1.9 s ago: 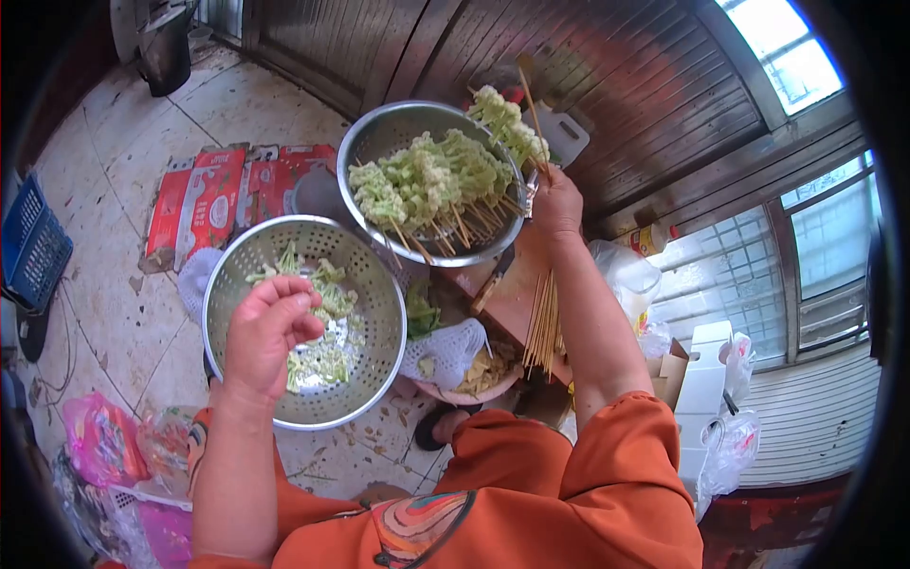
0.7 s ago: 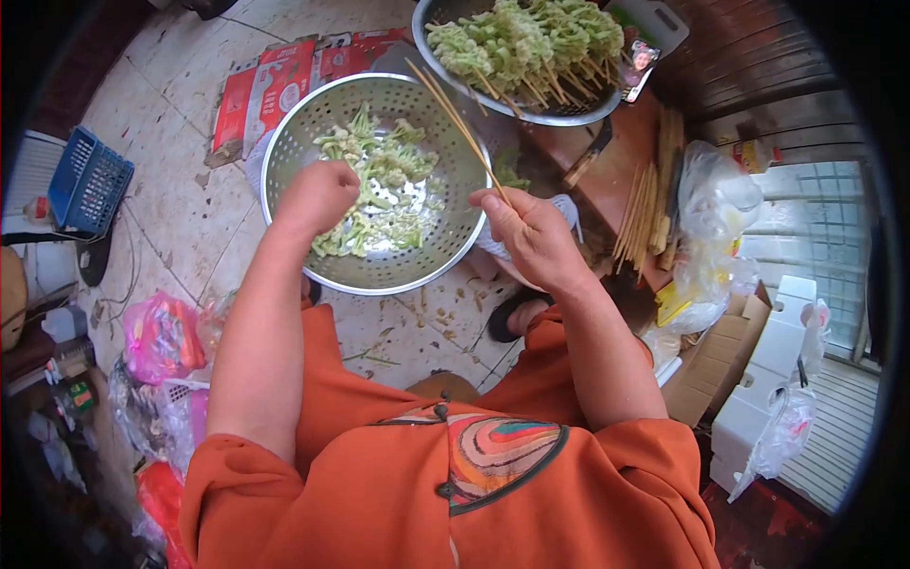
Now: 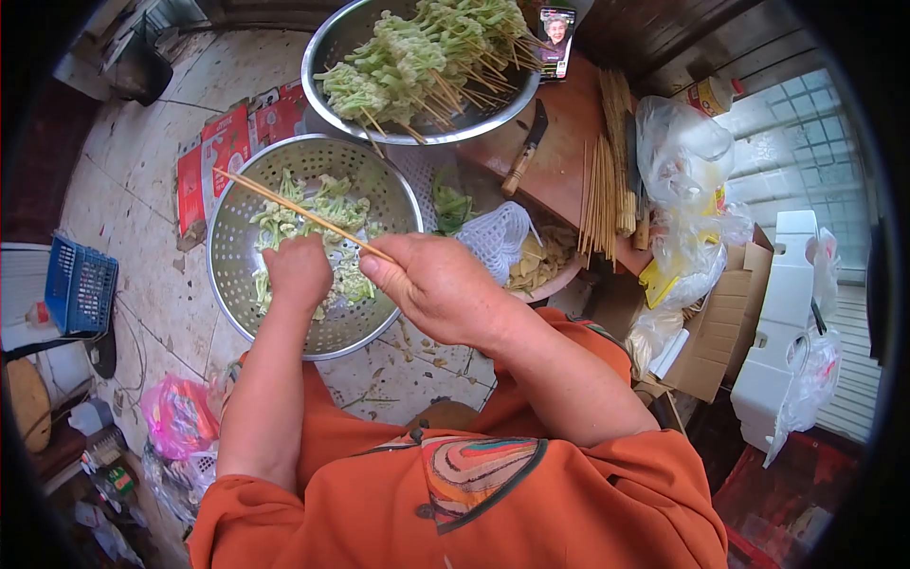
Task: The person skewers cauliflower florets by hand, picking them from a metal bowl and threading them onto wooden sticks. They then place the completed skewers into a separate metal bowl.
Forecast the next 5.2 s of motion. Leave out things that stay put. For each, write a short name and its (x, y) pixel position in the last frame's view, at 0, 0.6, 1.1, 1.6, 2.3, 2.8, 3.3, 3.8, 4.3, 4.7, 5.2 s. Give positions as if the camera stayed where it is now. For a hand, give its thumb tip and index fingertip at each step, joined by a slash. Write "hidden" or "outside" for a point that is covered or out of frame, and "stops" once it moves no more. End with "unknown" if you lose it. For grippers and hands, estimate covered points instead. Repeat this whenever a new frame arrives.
pair of wooden skewers: (304, 215) (298, 234) (291, 238) (308, 231) (295, 212) (316, 186) (357, 153) (324, 208) (304, 215) (312, 207) (329, 210)
long-stemmed cauliflower floret: hidden (262, 187) (237, 195) (257, 193) (338, 222) (360, 215) (399, 189) (378, 233) (361, 241) (368, 240) (386, 240)
thick-stemmed cauliflower floret: hidden hidden hidden hidden hidden hidden hidden (293, 173) (237, 181) (242, 178) (262, 180)
left hand: (317, 253)/(314, 251) (239, 213)/(251, 205) (220, 217)/(233, 205) (239, 215)/(257, 207) (313, 238)/(327, 234) (320, 216)/(334, 209) (381, 234)/(373, 223) (288, 188)/(285, 189) (229, 198)/(233, 185) (232, 198)/(236, 182) (244, 197)/(252, 185)
right hand: (370, 264)/(381, 266) (363, 277)/(359, 271) (355, 286)/(354, 289) (370, 281)/(366, 282) (351, 262)/(354, 271) (379, 243)/(369, 240) (419, 225)/(418, 231) (399, 258)/(403, 265) (381, 267)/(373, 265) (390, 264)/(380, 267) (406, 266)/(396, 271)

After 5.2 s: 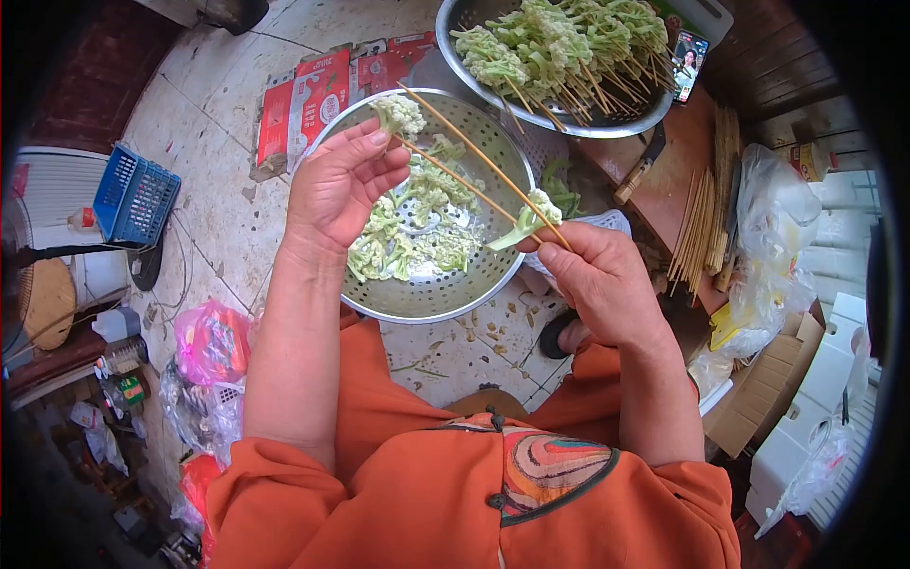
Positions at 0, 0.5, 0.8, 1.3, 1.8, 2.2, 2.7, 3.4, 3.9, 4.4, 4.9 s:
pair of wooden skewers: (475, 171) (468, 163) (468, 163) (498, 134) (478, 166) (447, 162) (454, 164) (461, 167) (464, 172) (466, 175) (474, 170)
long-stemmed cauliflower floret: (529, 219) (516, 210) (515, 209) (540, 187) (524, 209) (501, 208) (507, 213) (513, 216) (516, 217) (518, 220) (517, 210)
thick-stemmed cauliflower floret: (397, 119) (473, 167) (484, 175) (509, 152) (493, 180) (468, 178) (475, 182) (481, 183) (483, 186) (487, 188) (488, 180)
slender cauliflower floret: hidden hidden hidden hidden (416, 135) (366, 108) (368, 111) (373, 111) (385, 115) (398, 122) (454, 149)
left hand: (374, 132)/(381, 122) (453, 186)/(464, 180) (462, 190)/(471, 185) (432, 189)/(423, 181) (405, 145)/(407, 142) (352, 131)/(365, 123) (349, 120)/(365, 114) (356, 118)/(369, 113) (367, 123)/(385, 120) (378, 128)/(389, 133) (439, 154)/(451, 163)
right hand: (547, 252)/(530, 254) (531, 242)/(514, 241) (529, 238)/(511, 235) (554, 223)/(534, 221) (539, 244)/(526, 243) (519, 244)/(504, 243) (527, 245)/(511, 244) (530, 247)/(515, 246) (533, 249)/(518, 248) (536, 249)/(521, 248) (532, 240)/(517, 240)

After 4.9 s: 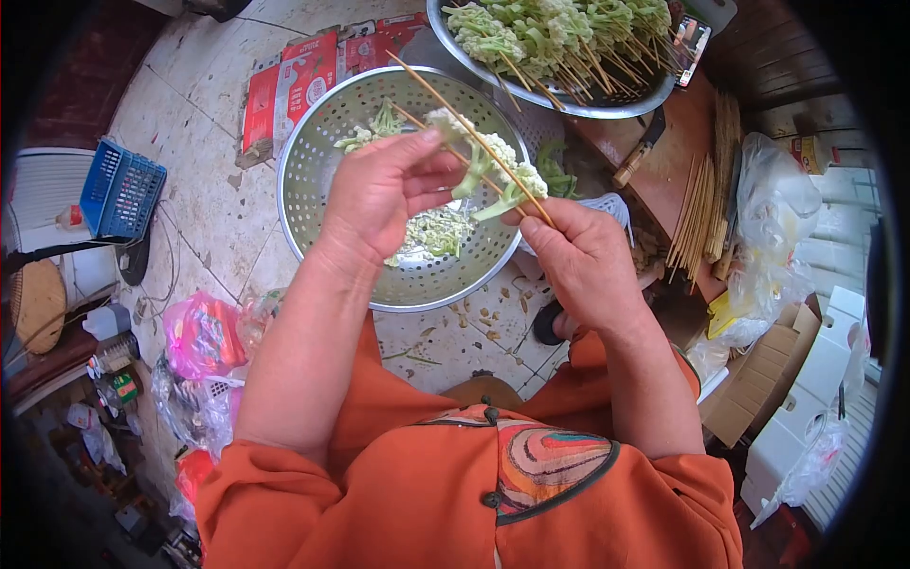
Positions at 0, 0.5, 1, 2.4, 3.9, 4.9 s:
pair of wooden skewers: (468, 148) (500, 115) (509, 109) (468, 122) (459, 149) (463, 158)
long-stemmed cauliflower floret: (515, 192) (541, 166) (548, 166) (517, 178) (511, 197) (519, 199)
thick-stemmed cauliflower floret: (483, 159) (514, 133) (521, 126) (483, 142) (479, 165) (486, 165)
slender cauliflower floret: (446, 127) (477, 106) (483, 95) (441, 114) (440, 138) (448, 140)
cauliflower floret: hidden hidden hidden (375, 135) (367, 89) (387, 90)
left hand: (430, 132)/(443, 141) (417, 114)/(421, 120) (450, 174)/(458, 164) (360, 134)/(352, 117) (351, 102)/(368, 97) (365, 102)/(381, 96)
right hand: (531, 224)/(514, 223) (549, 200)/(530, 195) (565, 204)/(545, 202) (530, 214)/(511, 210) (529, 232)/(516, 228) (535, 231)/(521, 226)

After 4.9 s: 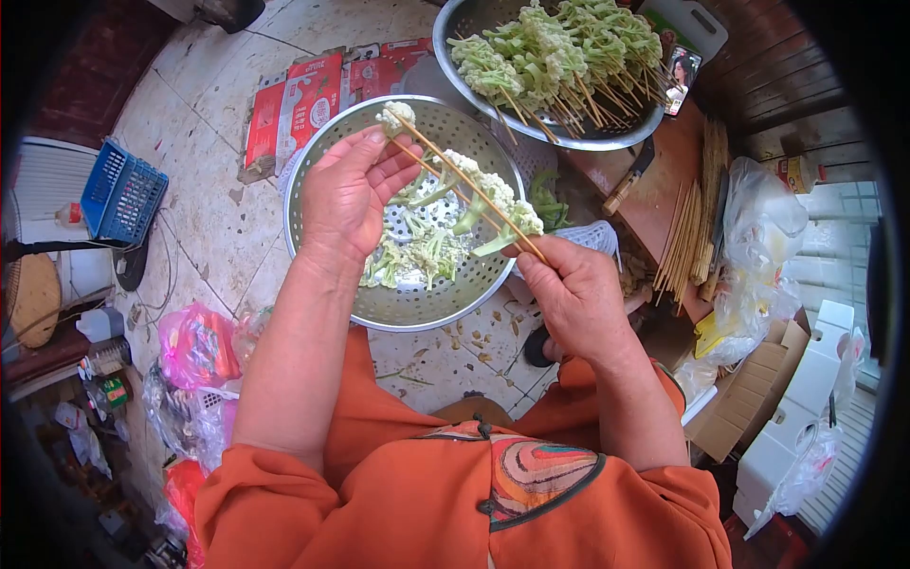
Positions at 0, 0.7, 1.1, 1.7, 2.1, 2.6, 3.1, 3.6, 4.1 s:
pair of wooden skewers: (464, 189) (472, 173) (481, 176) (475, 180) (472, 183) (455, 188) (463, 193) stops
slender cauliflower floret: (451, 172) (456, 162) (466, 162) (459, 166) (454, 169) (442, 178) (450, 182) stops
branched cauliflower floret: hidden hidden hidden hidden (392, 135) (371, 127) (389, 129) (393, 136) (428, 156)
left hand: (375, 132)/(389, 126) (388, 211)/(388, 213) (405, 222)/(411, 216) (419, 241)/(428, 238) (384, 146)/(392, 144) (361, 136)/(371, 131) (378, 139)/(386, 137) (381, 145)/(390, 146) (418, 170)/(427, 168)

